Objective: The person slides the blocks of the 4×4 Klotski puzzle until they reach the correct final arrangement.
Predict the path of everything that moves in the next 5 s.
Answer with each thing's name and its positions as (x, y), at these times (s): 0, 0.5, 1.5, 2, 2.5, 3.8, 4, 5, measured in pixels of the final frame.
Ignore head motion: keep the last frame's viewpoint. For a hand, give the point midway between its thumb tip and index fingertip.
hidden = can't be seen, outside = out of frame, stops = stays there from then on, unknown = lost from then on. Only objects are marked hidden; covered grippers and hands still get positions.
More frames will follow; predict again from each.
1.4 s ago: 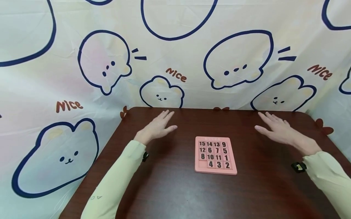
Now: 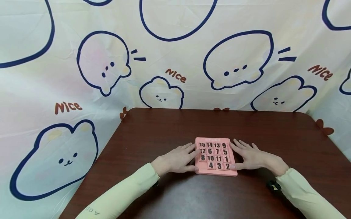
pink number 8 tile: (203, 158) (203, 158) (203, 165) stops
left hand: (197, 159) (197, 165) (198, 171) (199, 169) (196, 157) (197, 164) (197, 168) (199, 152)

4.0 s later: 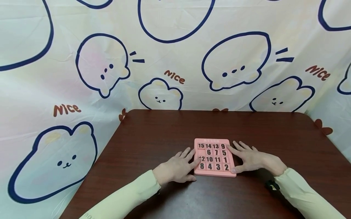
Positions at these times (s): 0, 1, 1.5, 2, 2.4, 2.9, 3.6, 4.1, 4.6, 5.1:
pink number 15 tile: (201, 145) (201, 146) (201, 148) (202, 152) stops
pink number 14 tile: (208, 146) (208, 146) (208, 146) (208, 146) (208, 146) hidden hidden (202, 146) stops
left hand: (196, 169) (199, 152) (199, 154) (198, 160) unknown

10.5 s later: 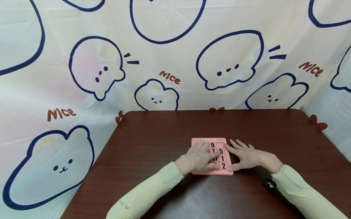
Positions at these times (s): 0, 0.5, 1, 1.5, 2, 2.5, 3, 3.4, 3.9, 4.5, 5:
left hand: (216, 160) (217, 155) (217, 152) (219, 164) (221, 171) (221, 167) unknown

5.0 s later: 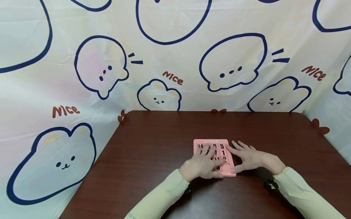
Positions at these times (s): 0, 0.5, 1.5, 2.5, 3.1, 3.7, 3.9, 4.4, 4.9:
pink number 4 tile: (210, 167) (210, 167) (210, 167) hidden (210, 167) (216, 167) stops

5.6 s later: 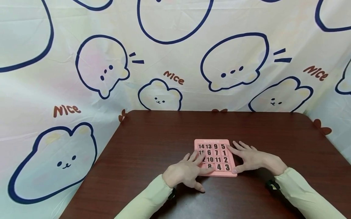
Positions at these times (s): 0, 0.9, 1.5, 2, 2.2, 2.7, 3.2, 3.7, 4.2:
pink number 12 tile: hidden (202, 159) (203, 160) (203, 167) stops
left hand: (207, 181) (198, 168) (196, 172) (197, 179) (198, 172) (197, 159) (197, 162) (197, 164) (197, 167)

